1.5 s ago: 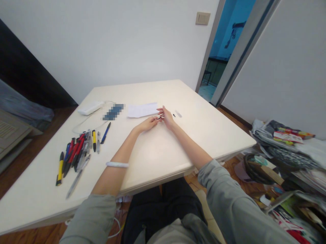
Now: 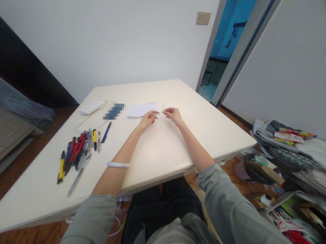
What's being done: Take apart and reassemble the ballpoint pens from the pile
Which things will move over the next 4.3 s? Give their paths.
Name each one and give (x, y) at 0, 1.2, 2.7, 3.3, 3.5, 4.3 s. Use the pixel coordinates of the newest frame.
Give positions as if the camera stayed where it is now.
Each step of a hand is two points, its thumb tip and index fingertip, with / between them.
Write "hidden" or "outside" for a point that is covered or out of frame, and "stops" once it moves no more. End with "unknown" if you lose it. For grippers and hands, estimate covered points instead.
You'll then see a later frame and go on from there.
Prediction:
clear ballpoint pen: (153, 116) (153, 116) (157, 121) (153, 123) (152, 123) (151, 121)
left hand: (159, 115)/(159, 113) (160, 114)/(159, 116) (160, 119)/(160, 120) (158, 122)/(157, 123) (157, 121)/(156, 123) (154, 117)/(153, 118)
right hand: (162, 111)/(164, 112) (175, 115)/(172, 115) (157, 110)/(156, 111) (152, 114)/(152, 114) (151, 116)/(151, 116) (153, 113)/(153, 114)

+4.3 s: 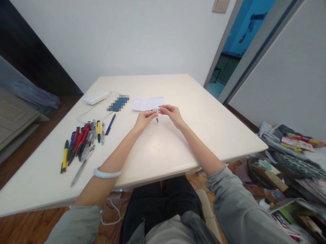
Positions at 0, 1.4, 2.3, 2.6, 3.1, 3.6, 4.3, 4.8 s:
clear ballpoint pen: (156, 117) (151, 111) (151, 119) (154, 118) stops
left hand: (160, 113)/(159, 113) (149, 113)/(150, 119) (151, 121)/(154, 118) (151, 120)/(152, 120) (152, 119)/(154, 118) (154, 119)/(156, 118) stops
right hand: (159, 108)/(159, 109) (161, 113)/(161, 111) (158, 119)/(156, 119) (158, 118)/(156, 118) (156, 118)/(157, 117) (154, 119)/(157, 117) (154, 115)/(159, 121) (154, 118)/(156, 121)

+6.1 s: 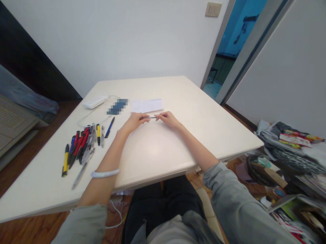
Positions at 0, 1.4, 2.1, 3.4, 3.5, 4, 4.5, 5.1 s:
clear ballpoint pen: (153, 117) (156, 118) (159, 115) (164, 115) (164, 116) (164, 116) (160, 112) (161, 110)
white sheet of paper: (147, 106) (147, 106) (147, 106) (149, 108) (148, 108) (151, 109) (154, 113) (155, 115)
left hand: (150, 120)/(150, 119) (147, 121)/(144, 126) (154, 122)/(152, 126) (145, 121)/(147, 119) (145, 121)/(147, 119) (146, 120)/(148, 118) (148, 124)/(151, 122) (150, 122)/(152, 123)
right hand: (155, 115)/(156, 121) (157, 118)/(158, 119) (167, 99)/(165, 109) (173, 103)/(171, 111) (174, 102)/(168, 110) (172, 106)/(170, 110) (169, 107)/(162, 107) (157, 107)/(162, 109)

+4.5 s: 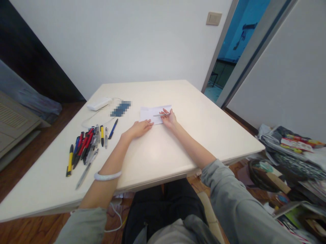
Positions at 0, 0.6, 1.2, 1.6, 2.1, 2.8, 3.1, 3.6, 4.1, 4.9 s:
right hand: (171, 109)/(164, 109) (159, 110)/(164, 112) (156, 113)/(158, 114) (157, 113)/(159, 117) (158, 114)/(160, 116) (158, 115)/(160, 116) (158, 113)/(160, 115) (150, 108)/(152, 115) (168, 102)/(155, 111) (165, 100)/(155, 110)

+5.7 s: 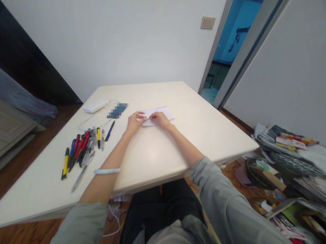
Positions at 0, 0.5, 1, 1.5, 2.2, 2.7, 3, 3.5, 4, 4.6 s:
clear ballpoint pen: (153, 118) (177, 114) (187, 116) (190, 116) stops
blue ballpoint pen with black grip: (110, 131) (110, 131) (110, 131) (110, 131) (110, 131) (110, 131) (114, 128) (117, 126) (138, 124) (144, 124)
left hand: (148, 120)/(145, 115) (148, 125)/(148, 121) (147, 121)/(148, 118) (147, 122)/(147, 119) (143, 121)/(144, 118) unknown
right hand: (152, 120)/(149, 120) (177, 115)/(173, 114) (186, 114)/(184, 113) (190, 114)/(187, 113) (162, 114)/(159, 113) (150, 120)/(146, 121) (149, 121)/(146, 121) (147, 122)/(147, 124) (141, 119)/(139, 121) (140, 123)/(139, 127)

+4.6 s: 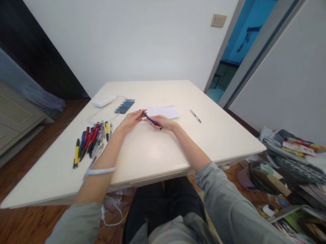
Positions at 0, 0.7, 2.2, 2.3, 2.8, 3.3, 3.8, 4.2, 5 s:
left hand: (144, 111)/(146, 111) (145, 109)/(144, 112) (146, 109)/(146, 112) (146, 109)/(145, 113) (145, 109)/(144, 112) (147, 112)/(145, 114) (149, 117)/(146, 118) (152, 120)/(150, 122) (154, 121)/(150, 121)
right hand: (147, 119)/(145, 123) (147, 118)/(151, 123) (145, 119)/(149, 123) (145, 120)/(149, 122) (147, 119)/(150, 122) (151, 124)/(152, 121) (154, 122)/(153, 120) (158, 125)/(156, 123) (157, 124)/(156, 124)

